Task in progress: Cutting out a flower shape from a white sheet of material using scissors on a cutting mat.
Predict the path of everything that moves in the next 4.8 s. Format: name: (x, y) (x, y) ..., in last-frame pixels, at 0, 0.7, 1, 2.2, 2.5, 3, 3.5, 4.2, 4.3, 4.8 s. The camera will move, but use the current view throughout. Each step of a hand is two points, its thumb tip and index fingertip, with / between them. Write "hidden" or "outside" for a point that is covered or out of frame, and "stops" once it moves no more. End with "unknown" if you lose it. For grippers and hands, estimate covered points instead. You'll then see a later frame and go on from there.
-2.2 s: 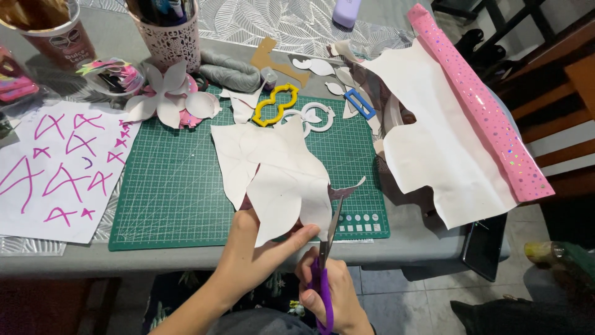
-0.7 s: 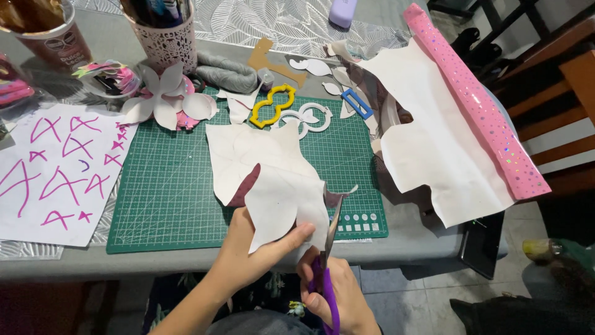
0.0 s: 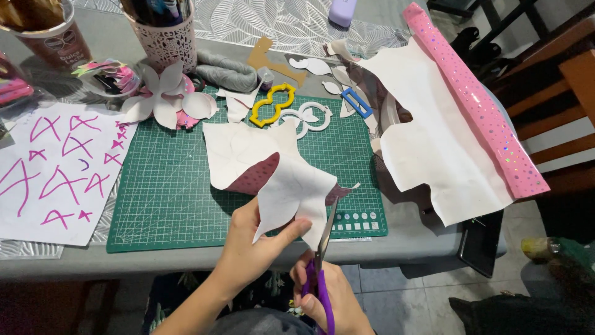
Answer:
purple-handled scissors: (318, 263) (321, 260) (322, 262) (330, 284) (332, 281) (333, 279) (331, 279) (330, 281) (330, 283) (327, 279)
white sheet with pink backing and traced flower: (274, 180) (275, 179) (277, 180) (282, 187) (286, 187) (283, 187) (279, 189) stops
left hand: (306, 223)/(297, 211) (309, 226)/(292, 177) (311, 229)/(296, 182) (321, 244)/(292, 248) (324, 243)/(282, 254) (321, 245)/(283, 260) (317, 246)/(277, 256) (312, 251)/(275, 260) (310, 251)/(272, 258) (304, 256)/(280, 253)
right hand: (302, 297)/(304, 288) (306, 292)/(302, 282) (308, 293)/(303, 285) (311, 317)/(313, 304) (311, 317)/(311, 301) (314, 311)/(312, 301) (309, 310)/(316, 312) (317, 316)/(322, 317) stops

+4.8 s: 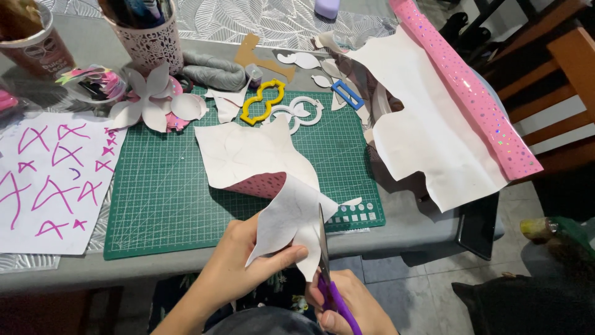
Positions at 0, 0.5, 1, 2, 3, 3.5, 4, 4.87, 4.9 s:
purple-handled scissors: (325, 273) (324, 279) (322, 277) (320, 276) (314, 273) (314, 269) (319, 264) (325, 258) (325, 258)
white sheet with pink backing and traced flower: (272, 189) (271, 192) (277, 195) (275, 196) (279, 194) (277, 196) (286, 191) stops
left hand: (302, 251)/(278, 250) (227, 238)/(272, 195) (294, 247)/(296, 222) (290, 251)/(290, 224) (290, 243)/(296, 187) (294, 243)/(294, 197) (294, 228)/(303, 197) (302, 247)/(301, 205) (303, 251)/(301, 200)
right hand: (319, 312)/(323, 308) (313, 315)/(330, 313) (325, 323)/(326, 307) (319, 320)/(329, 301) (294, 299)/(315, 290) (293, 293)/(296, 292) (297, 292)/(313, 291) (299, 282)/(300, 278) (300, 282)/(302, 280)

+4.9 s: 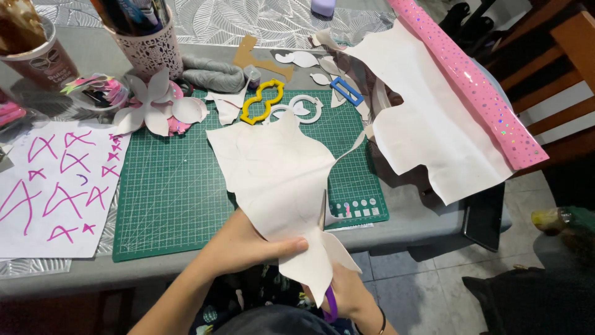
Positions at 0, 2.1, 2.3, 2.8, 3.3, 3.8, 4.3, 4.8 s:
white sheet with pink backing and traced flower: (284, 191) (282, 188) (282, 191) (282, 195) (281, 199) (282, 202) (283, 204) (288, 205)
left hand: (302, 245)/(300, 197) (309, 219)/(285, 176) (310, 225)/(286, 181) (306, 228)/(286, 181) (305, 234)/(290, 188) (300, 240)/(292, 188) (298, 243)/(292, 191) (297, 237)/(291, 206)

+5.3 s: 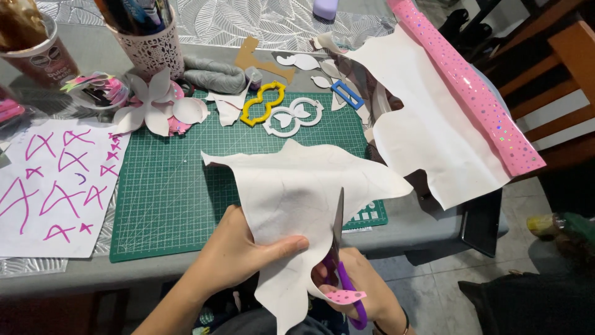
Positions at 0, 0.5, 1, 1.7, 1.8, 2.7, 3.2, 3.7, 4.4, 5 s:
purple-handled scissors: (337, 257) (337, 255) (334, 253) (334, 253) (334, 253) (334, 245) (304, 241) (291, 243) (267, 246) (273, 249)
white sheet with pink backing and traced flower: (294, 207) (295, 207) (298, 206) (294, 211) (292, 211) (285, 198) (283, 168) (258, 185) (248, 182) (247, 181)
left hand: (301, 242)/(297, 210) (301, 243)/(296, 207) (303, 242)/(297, 203) (286, 242)/(291, 207) (284, 240)/(287, 207) (251, 155)/(298, 154) (296, 203)/(295, 216) (253, 218)/(257, 232) (235, 211)/(231, 229) (243, 212)/(251, 213)
right hand: (318, 285)/(329, 281) (316, 285)/(334, 282) (312, 273)/(327, 285) (321, 286)/(334, 279) (321, 286)/(336, 279) (313, 271)/(324, 274) (282, 260)/(287, 252) unknown

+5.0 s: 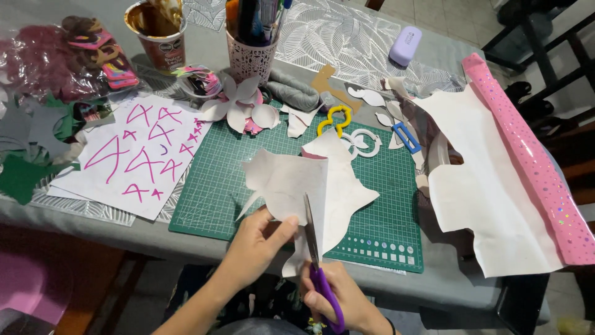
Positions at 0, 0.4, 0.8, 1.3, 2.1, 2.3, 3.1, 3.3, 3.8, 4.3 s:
purple-handled scissors: (315, 263) (320, 263) (324, 250) (326, 250) (328, 250) (329, 253) (329, 254) (326, 255) (325, 256) (329, 255)
white sheet with pink backing and traced flower: (305, 193) (307, 193) (305, 191) (304, 191) (310, 191) (311, 191) (316, 192) (316, 191) (318, 191) (322, 193)
left hand: (296, 221)/(299, 224) (305, 226)/(302, 243) (304, 223)/(307, 235) (303, 223)/(303, 238) (312, 227)/(317, 242) (315, 230)/(318, 244) (317, 231)/(317, 243) (318, 231)/(315, 243) (316, 226)/(310, 241) (321, 229)/(310, 244)
right hand: (303, 297)/(312, 295) (314, 301)/(321, 293) (330, 285)/(328, 279) (330, 283)/(332, 276) (336, 295)/(326, 281) (343, 299)/(323, 281) (330, 297)/(326, 282) (324, 295)/(318, 284) (318, 291)/(315, 285) (325, 292)/(322, 284)

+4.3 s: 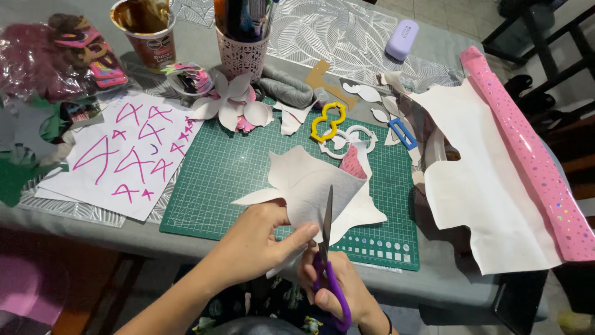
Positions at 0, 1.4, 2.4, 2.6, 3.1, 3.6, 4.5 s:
white sheet with pink backing and traced flower: (316, 193) (316, 198) (317, 200) (317, 201) (319, 204) (321, 205) (323, 209)
left hand: (315, 229)/(304, 244) (309, 226)/(276, 243) (301, 220)/(272, 241) (301, 222)/(271, 244) (306, 230)/(285, 251) (307, 233)/(282, 254) (308, 238)/(311, 245)
right hand: (317, 294)/(316, 285) (316, 303)/(327, 293) (316, 294)/(329, 286) (315, 298)/(328, 289) (325, 304)/(330, 289) (322, 307)/(337, 293) (332, 310)/(337, 290)

